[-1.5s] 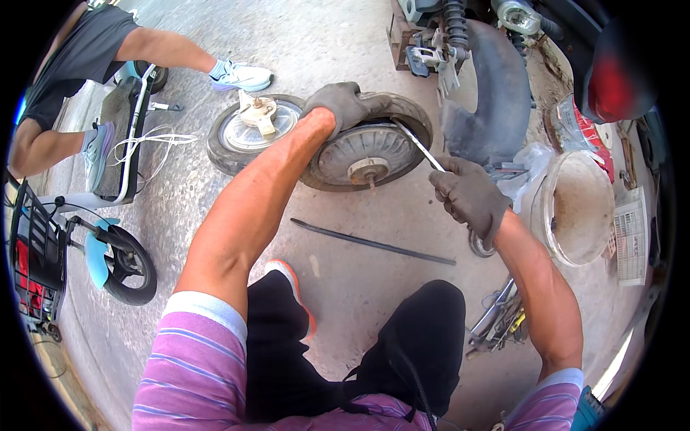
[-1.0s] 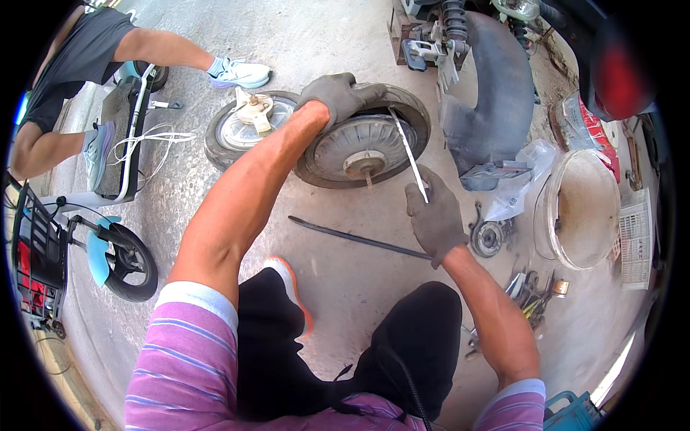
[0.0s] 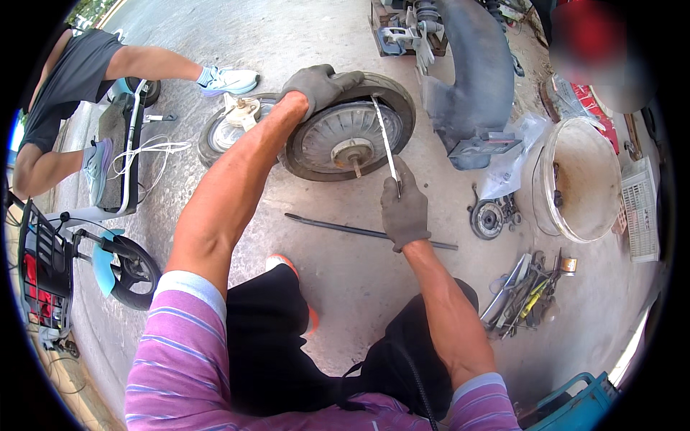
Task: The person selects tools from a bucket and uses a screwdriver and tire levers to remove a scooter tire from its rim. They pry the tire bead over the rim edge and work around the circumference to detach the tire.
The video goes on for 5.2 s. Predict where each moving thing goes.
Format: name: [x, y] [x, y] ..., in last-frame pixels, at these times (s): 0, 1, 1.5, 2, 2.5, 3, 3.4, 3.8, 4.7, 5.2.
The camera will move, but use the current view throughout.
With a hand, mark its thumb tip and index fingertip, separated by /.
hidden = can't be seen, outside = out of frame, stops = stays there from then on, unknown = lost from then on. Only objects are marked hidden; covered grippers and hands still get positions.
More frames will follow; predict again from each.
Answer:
scooter wheel with black tire and ribbed hub motor: [348, 128] [326, 122] [326, 122] [322, 119] [333, 119] [353, 123] [346, 122] [353, 126] [364, 131] [357, 128]
long red-handled screwdriver: [391, 164] [387, 154] [384, 136] [384, 132] [378, 128] [369, 125] [367, 127] [369, 156] stops
left hand: [361, 77]/[329, 79] [268, 79]/[275, 82] [269, 77]/[285, 83] [263, 77]/[266, 89] [301, 75]/[293, 60] [358, 132]/[371, 132] [373, 144]/[379, 144] [382, 139]/[386, 137] [389, 145]/[391, 140] [387, 145]/[390, 142]
right hand: [391, 180]/[398, 158] [392, 176]/[394, 157] [386, 169]/[389, 163] [381, 165]/[383, 162] [376, 161]/[376, 156] [388, 159]/[395, 146] [401, 163]/[407, 151] [493, 214]/[494, 200] [519, 318]/[523, 318] [529, 335]/[531, 337]

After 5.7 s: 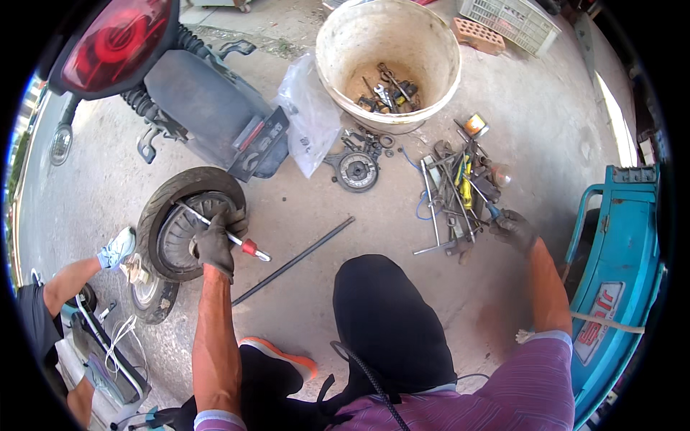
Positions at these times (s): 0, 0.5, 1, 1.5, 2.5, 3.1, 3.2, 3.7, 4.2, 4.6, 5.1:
scooter wheel with black tire and ribbed hub motor: [190, 222] [187, 222] [185, 221] [176, 227] [189, 218] [187, 216] [188, 214] [189, 217] [193, 224] [192, 228] [204, 228]
long red-handled screwdriver: [223, 231] [220, 206] [217, 206] [218, 222] [236, 224] [230, 223] [232, 222] [230, 226] [231, 237] [234, 242] [235, 247]
blue-handled flat screwdriver: [488, 206] [202, 224] [219, 219] [213, 226] [140, 193] [140, 193] [141, 193] [139, 208] [140, 228] [132, 243] [158, 314]
left hand: [225, 210]/[228, 203] [235, 203]/[237, 195] [229, 215]/[246, 213] [202, 215]/[214, 218] [147, 187]/[157, 187] [149, 185]/[154, 187] [150, 184]/[154, 187] [148, 196]/[152, 199] [148, 217]/[152, 217] [136, 234]/[138, 233] [164, 332]/[158, 309]
right hand: [499, 220]/[494, 215] [229, 226]/[239, 221] [238, 229]/[251, 224] [232, 243]/[245, 229] [245, 240]/[246, 231] [226, 242]/[234, 246] [226, 241]/[236, 245] [212, 235]/[218, 241] [212, 251]/[220, 255] [217, 255]/[224, 259] [219, 258]/[226, 262]

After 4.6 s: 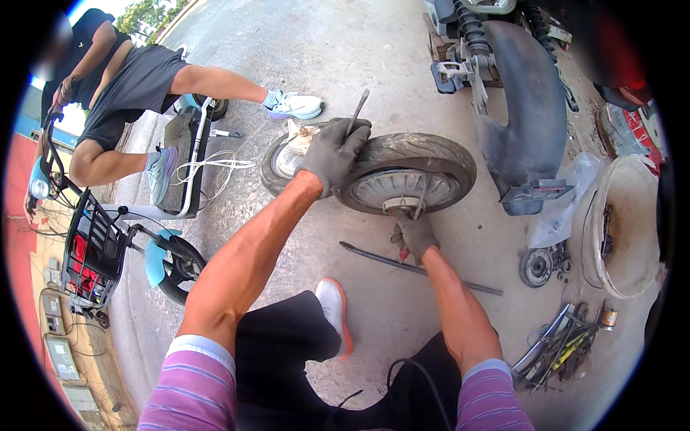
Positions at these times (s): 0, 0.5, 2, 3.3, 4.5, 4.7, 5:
scooter wheel with black tire and ribbed hub motor: [405, 175] [402, 178] [395, 176] [397, 167] [386, 169] [390, 168] [393, 168]
long red-handled screwdriver: [416, 215] [411, 219] [402, 217] [408, 207] [431, 180] [432, 190] [431, 199]
blue-handled flat screwdriver: [347, 131] [315, 214] [364, 203] [366, 184] [379, 183] [385, 182] [393, 190]
left hand: [363, 130]/[358, 129] [308, 237]/[316, 208] [368, 205]/[368, 209] [372, 184]/[371, 186] [382, 184]/[380, 181] [389, 185]/[390, 184] [397, 195]/[400, 194]
right hand: [393, 210]/[393, 218] [390, 214]/[390, 221] [386, 214]/[390, 219] [390, 207]/[392, 214] [418, 180]/[423, 196] [424, 193]/[437, 195] [421, 204]/[431, 194]

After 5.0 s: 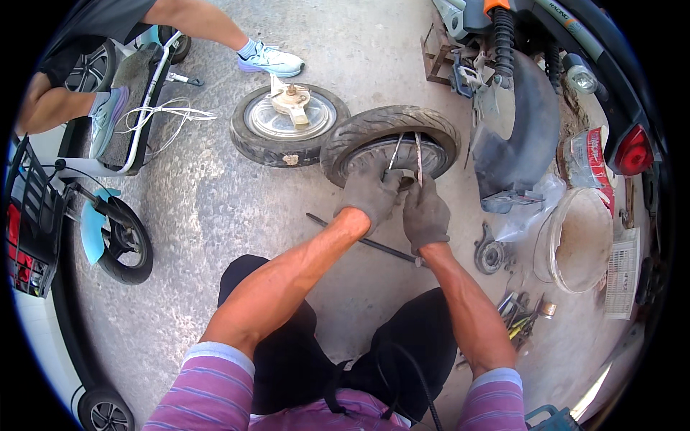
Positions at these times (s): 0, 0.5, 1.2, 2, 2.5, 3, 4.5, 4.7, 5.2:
scooter wheel with black tire and ribbed hub motor: [390, 148] [390, 139] [387, 149] [384, 146] [384, 146] [390, 150] [377, 160] [378, 157] [382, 146]
long red-handled screwdriver: [420, 183] [408, 179] [408, 185] [410, 188] [415, 180] [401, 187] [374, 196] [375, 195] [386, 183]
blue-handled flat screwdriver: [389, 169] [388, 167] [386, 184] [372, 182] [342, 120] [339, 136] [333, 185] [333, 179] [345, 165]
left hand: [396, 175]/[393, 174] [390, 175]/[383, 162] [392, 191]/[393, 192] [374, 192]/[369, 182] [346, 132]/[342, 115] [345, 144]/[339, 121] [341, 186]/[338, 188] [344, 177]/[347, 185] [355, 166]/[349, 170]
right hand: [411, 187]/[419, 179] [397, 173]/[408, 177] [394, 188]/[402, 189] [397, 183]/[405, 187] [396, 178]/[402, 184] [382, 190]/[382, 201] [370, 203]/[375, 200] [369, 199]/[374, 198] [375, 184]/[378, 189]

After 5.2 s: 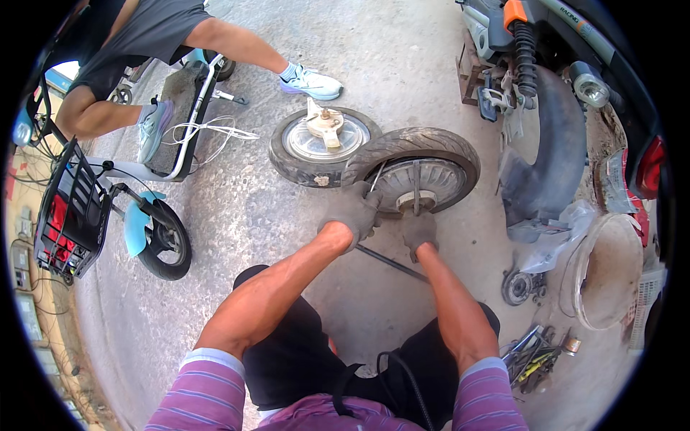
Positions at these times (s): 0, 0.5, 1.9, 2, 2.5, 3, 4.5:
scooter wheel with black tire and ribbed hub motor: [411, 172] [413, 167] [407, 166] [404, 164] [401, 165] [400, 164] [394, 164]
long red-handled screwdriver: [416, 209] [419, 199] [427, 197] [428, 197] [429, 195] [428, 192] [425, 165]
left hand: [379, 192]/[375, 196] [387, 177]/[384, 187] [383, 196]/[375, 192] [382, 196]/[374, 191] [388, 186]/[393, 197] [386, 188]/[387, 195] [383, 191]/[373, 188]
right hand: [405, 209]/[409, 215] [409, 202]/[407, 209] [412, 203]/[409, 209] [413, 202]/[410, 208] [412, 200]/[408, 208] [412, 198]/[408, 208] [434, 170]/[439, 169]

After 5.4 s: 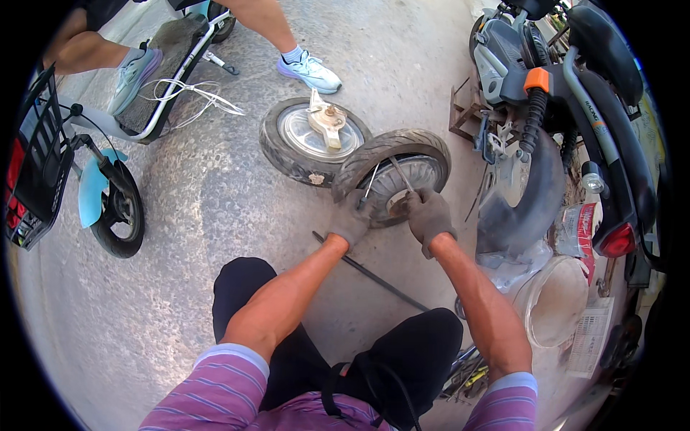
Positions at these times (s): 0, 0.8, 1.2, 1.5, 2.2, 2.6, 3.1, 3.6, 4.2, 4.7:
long red-handled screwdriver: [410, 189] [392, 190] [398, 190] [403, 193] [399, 186] stops
blue-handled flat screwdriver: [364, 196] [361, 192] [367, 193] [369, 192] [374, 194] [376, 209] [330, 186] [350, 198] [365, 200] [359, 207]
left hand: [371, 199]/[361, 189] [371, 195]/[358, 188] [378, 195]/[364, 187] [380, 195]/[367, 187] [385, 198]/[380, 195] [378, 228]/[371, 207] [335, 182]/[336, 186] [355, 194]/[353, 193] [377, 199]/[375, 205] [368, 207]/[355, 198]
right hand: [411, 193]/[411, 198] [391, 194]/[391, 194] [396, 195]/[397, 196] [399, 200]/[410, 190] [392, 185]/[422, 179] stops

